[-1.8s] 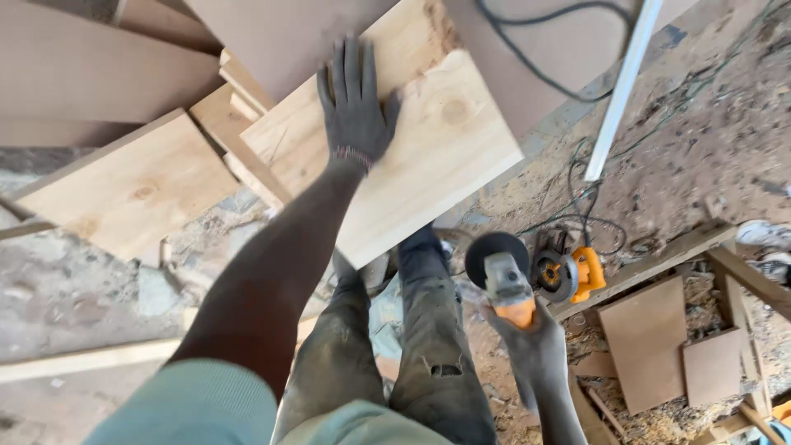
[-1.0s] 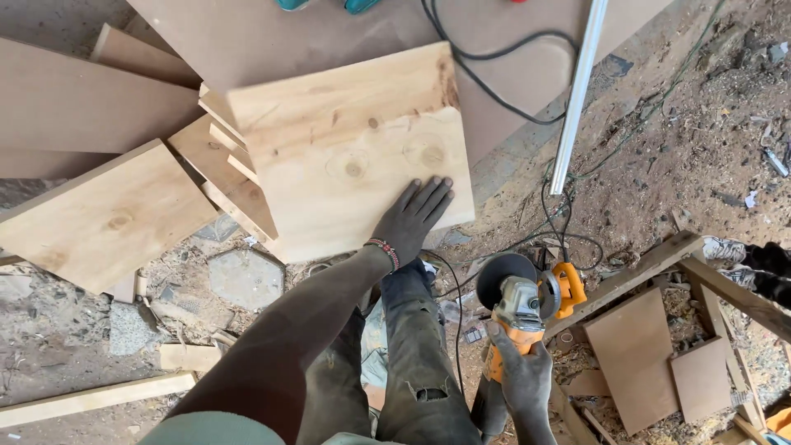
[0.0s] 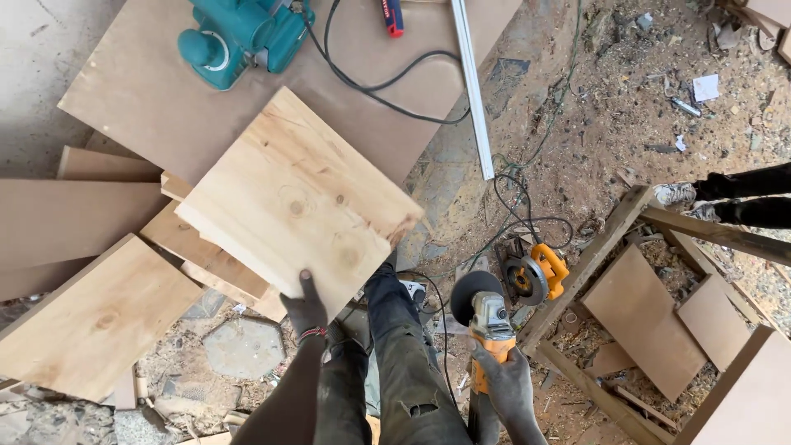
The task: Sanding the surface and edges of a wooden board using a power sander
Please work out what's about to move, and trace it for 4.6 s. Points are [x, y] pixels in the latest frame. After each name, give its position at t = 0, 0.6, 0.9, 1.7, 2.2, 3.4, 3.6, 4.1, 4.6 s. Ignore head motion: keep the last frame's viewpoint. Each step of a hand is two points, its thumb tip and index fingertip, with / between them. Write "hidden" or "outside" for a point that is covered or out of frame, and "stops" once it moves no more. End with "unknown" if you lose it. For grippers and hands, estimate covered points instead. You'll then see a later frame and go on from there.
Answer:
light wooden board with knots: [300, 201] [285, 218] [297, 197] [301, 175] [309, 186] stops
orange angle grinder with black sanding disc: [491, 330] [469, 333] [453, 316] [384, 171] [303, 285] [310, 305] [366, 227] [301, 283] [379, 190]
left hand: [305, 272]/[290, 285] [221, 239]/[196, 220] [238, 207]/[204, 178] [282, 108]/[260, 86] [289, 118]/[272, 100] stops
right hand: [467, 345]/[475, 347] [453, 350]/[458, 351] [434, 336]/[443, 339] [365, 192]/[388, 188] [302, 307]/[321, 285] [305, 330]/[324, 307] [348, 247]/[365, 234] [301, 306]/[316, 281] [363, 213]/[376, 205]

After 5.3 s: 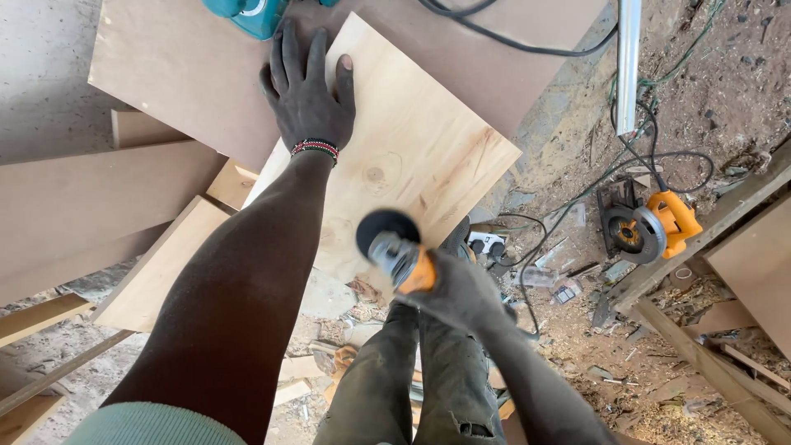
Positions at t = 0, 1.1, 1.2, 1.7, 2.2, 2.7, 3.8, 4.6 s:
orange angle grinder with black sanding disc: [405, 263] [378, 298] [394, 274] [452, 225] [399, 295] [481, 194] [526, 211] [481, 242]
right hand: [397, 298]/[417, 264] [379, 325]/[395, 294] [391, 307]/[409, 275] [426, 259]/[450, 230] [393, 329]/[413, 299] [455, 229]/[463, 208] [500, 243]/[515, 224] [467, 275]/[484, 236]

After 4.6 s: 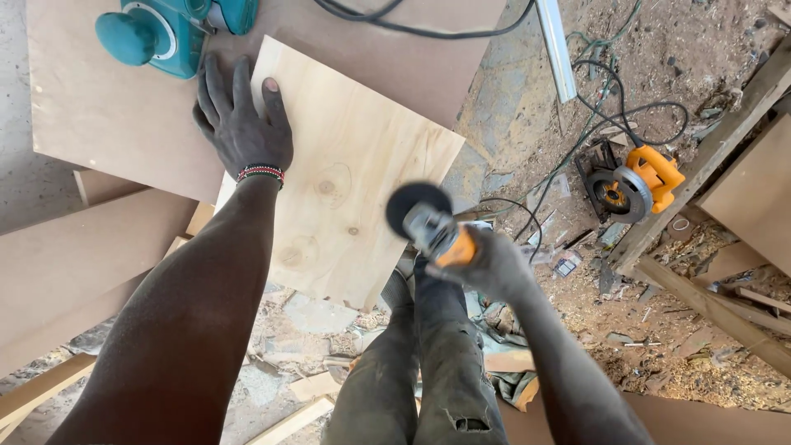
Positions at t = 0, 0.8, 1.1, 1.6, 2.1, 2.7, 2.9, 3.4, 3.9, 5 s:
orange angle grinder with black sanding disc: [441, 237] [368, 356] [425, 261] [380, 298] [437, 216] [375, 327] [409, 270] [391, 306] [444, 190] [361, 327]
right hand: [431, 273]/[445, 230] [374, 377]/[387, 347] [419, 295]/[437, 264] [376, 329]/[388, 283] [422, 255]/[438, 230] [378, 354]/[386, 307] [401, 303]/[419, 244] [390, 337]/[394, 273] [430, 227]/[442, 205] [360, 355]/[378, 327]

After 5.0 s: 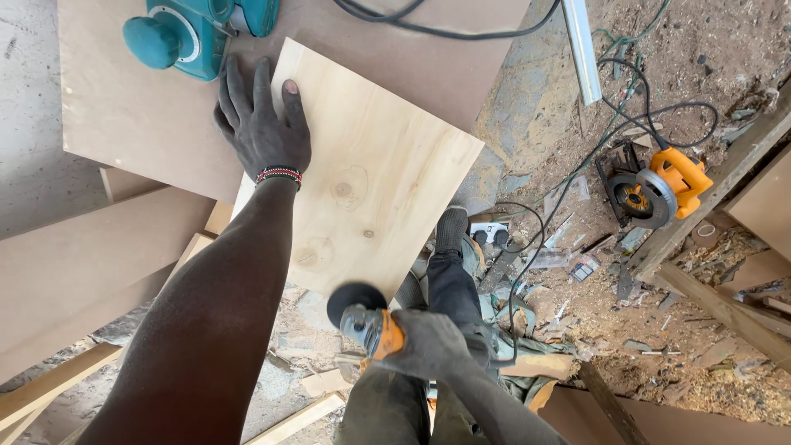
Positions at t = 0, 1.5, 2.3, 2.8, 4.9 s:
orange angle grinder with black sanding disc: [376, 333] [454, 274] [405, 357] [314, 292] [352, 298]
left hand: [289, 84]/[268, 62] [289, 89]/[270, 71] [293, 93]/[275, 85] [294, 93]/[278, 86] [300, 90]/[280, 79]
right hand: [374, 361]/[393, 333] [438, 308]/[454, 278] [412, 384]/[429, 352] [334, 317]/[342, 286] [380, 305]/[377, 275]

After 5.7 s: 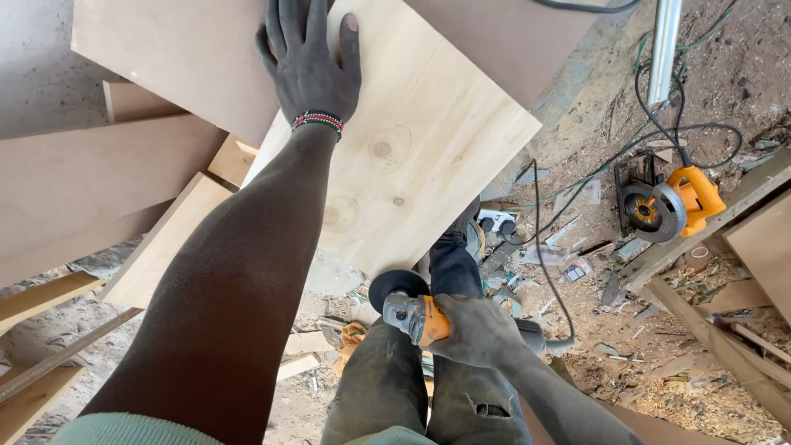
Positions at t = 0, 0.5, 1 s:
orange angle grinder with black sanding disc: [419, 318] [535, 190] [417, 308]
right hand: [425, 345]/[440, 317] [510, 226]/[524, 207] [417, 338]/[430, 299]

